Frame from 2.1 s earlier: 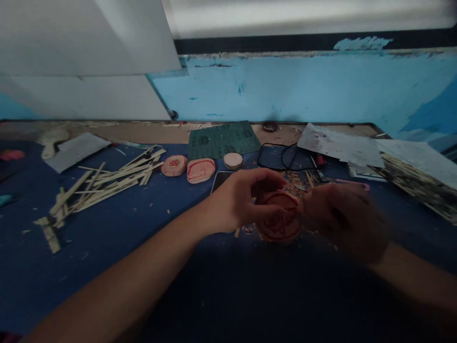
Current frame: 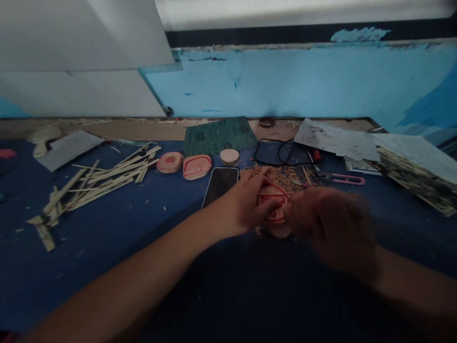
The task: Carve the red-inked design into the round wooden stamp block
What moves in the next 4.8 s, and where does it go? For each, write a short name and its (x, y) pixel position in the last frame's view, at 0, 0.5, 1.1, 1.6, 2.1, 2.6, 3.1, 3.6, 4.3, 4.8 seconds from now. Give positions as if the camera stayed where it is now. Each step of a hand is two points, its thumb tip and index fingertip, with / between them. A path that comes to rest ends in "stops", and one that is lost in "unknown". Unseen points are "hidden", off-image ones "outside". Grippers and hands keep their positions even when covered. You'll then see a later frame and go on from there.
round wooden stamp block with red design: (273, 204) (275, 205) (273, 204) (273, 202) (274, 203) (271, 203) (273, 214) stops
wooden-handled carving tool: hidden (295, 216) (294, 215) (294, 214) (294, 214) (315, 189) (342, 182) (302, 216) (297, 215) (323, 198)
left hand: (276, 201)/(273, 188) (279, 203)/(272, 185) (285, 213)/(276, 186) (287, 215)/(275, 177) (285, 214)/(273, 184) (276, 232)/(282, 178) (289, 179)/(267, 210) (285, 187)/(266, 202) (277, 183)/(255, 197) (274, 187)/(257, 198)
right hand: (305, 194)/(311, 238) (340, 144)/(345, 209) (322, 162)/(338, 219) (304, 179)/(312, 223) (309, 149)/(327, 200) (298, 167)/(300, 181) (347, 134)/(350, 193) (333, 156)/(327, 210) (328, 163)/(338, 217) (309, 170)/(322, 213)

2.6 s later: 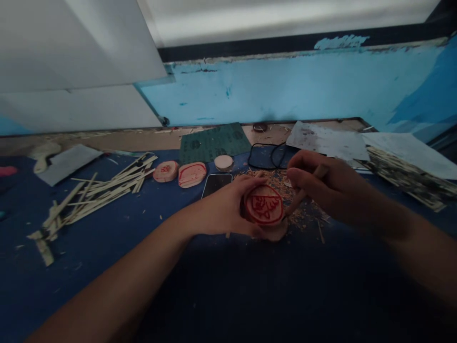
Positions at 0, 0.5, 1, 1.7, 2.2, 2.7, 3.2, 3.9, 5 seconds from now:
round wooden stamp block with red design: (265, 207) (265, 219) (268, 217) (268, 218) (268, 217) (261, 206) (256, 186) (261, 207) (258, 206)
wooden-handled carving tool: (303, 192) (327, 187) (289, 223) (281, 220) (303, 202) (308, 193) (291, 196) (285, 184) (278, 183)
left hand: (269, 236)/(274, 182) (277, 184)/(260, 214) (278, 190)/(261, 206) (270, 187)/(251, 201) (268, 191)/(253, 203) (275, 218)/(259, 203) (270, 188)/(257, 182) (265, 198)/(264, 191) (244, 190)/(250, 187)
right hand: (284, 172)/(288, 185) (316, 143)/(327, 197) (308, 163)/(311, 213) (305, 169)/(322, 219) (291, 176)/(309, 215) (291, 177)/(308, 209) (271, 212)/(258, 188) (275, 190)/(265, 181) (279, 184)/(280, 153)

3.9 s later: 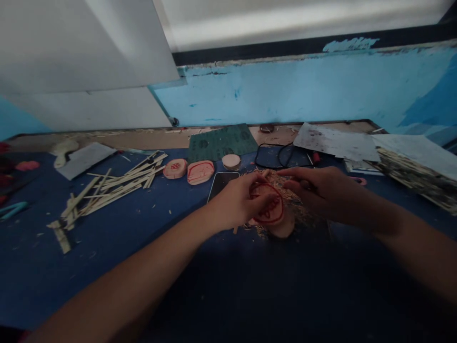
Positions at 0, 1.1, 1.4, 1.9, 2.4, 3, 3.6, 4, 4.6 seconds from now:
wooden-handled carving tool: (264, 174) (261, 178) (262, 177) (298, 179) (303, 210) (296, 224) (288, 230) (286, 229) (284, 228)
left hand: (273, 196)/(271, 189) (251, 188)/(257, 185) (254, 189)/(253, 176) (286, 197)/(277, 190) (279, 239)/(283, 194) (288, 245)/(291, 207) (285, 241)/(292, 197) (286, 242)/(291, 209) (287, 244)/(290, 196)
right hand: (284, 187)/(273, 179) (286, 183)/(287, 153) (284, 186)/(283, 160) (294, 166)/(287, 183) (318, 151)/(323, 190) (330, 189)/(319, 229) (331, 202)/(336, 261) (293, 185)/(320, 235) (310, 176)/(342, 226)

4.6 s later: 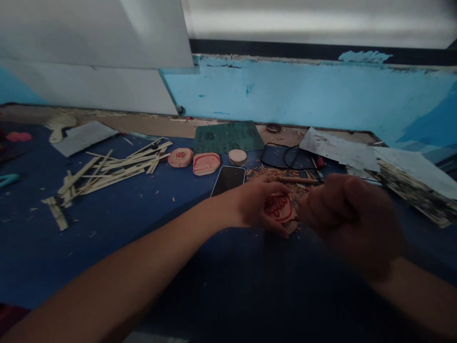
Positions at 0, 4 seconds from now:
left hand: (288, 241)/(293, 196) (292, 188)/(281, 186)

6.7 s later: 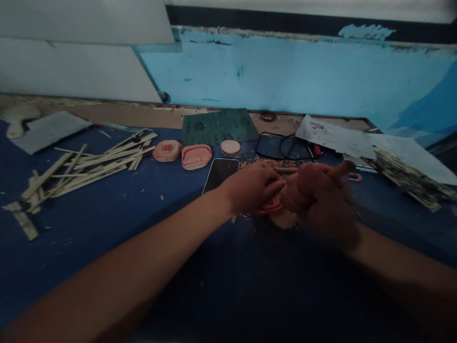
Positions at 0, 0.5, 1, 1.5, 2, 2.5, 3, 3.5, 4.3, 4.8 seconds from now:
wooden-handled carving tool: (336, 172) (346, 164) (338, 159) (332, 166) (333, 170) (344, 161) (322, 172) (344, 166) (325, 171) (327, 170)
left hand: (284, 182)/(281, 190) (282, 182)/(283, 187) (286, 187)/(286, 199) (286, 188)/(285, 202) (287, 187)/(287, 200) (284, 189)/(285, 200) (286, 188)/(292, 198) (285, 188)/(287, 199) stops
right hand: (298, 159)/(318, 202) (304, 150)/(322, 192) (301, 147)/(320, 193) (301, 153)/(315, 196) (298, 158)/(314, 201) (300, 155)/(310, 194) (301, 158)/(312, 200) (298, 159)/(309, 198) stops

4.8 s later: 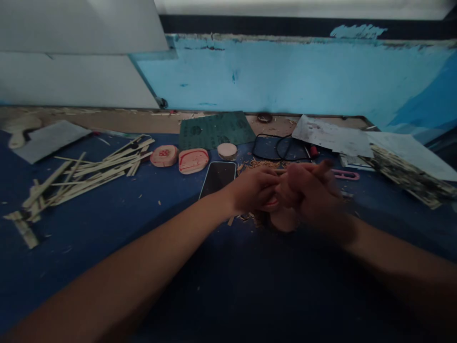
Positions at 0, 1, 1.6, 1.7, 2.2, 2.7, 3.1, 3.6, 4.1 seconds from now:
round wooden stamp block with red design: (270, 203) (273, 200) (272, 199) (273, 198) (266, 193) stops
wooden-handled carving tool: (319, 171) (342, 159) (328, 157) (301, 193) (292, 201) (298, 196) (297, 205) (301, 192) (297, 197)
left hand: (279, 188)/(283, 198) (279, 188)/(285, 197) (282, 186)/(288, 191) (281, 182)/(286, 186) (270, 158)/(273, 171) (270, 154)/(272, 169) (270, 156)/(272, 170) (268, 155)/(270, 169) (271, 160)/(273, 171)
right hand: (287, 161)/(303, 199) (288, 159)/(304, 198) (291, 165)/(323, 188) (285, 196)/(310, 200) (278, 203)/(296, 214) (277, 202)/(299, 210) (283, 205)/(302, 219) (280, 203)/(316, 198) (277, 203)/(308, 206)

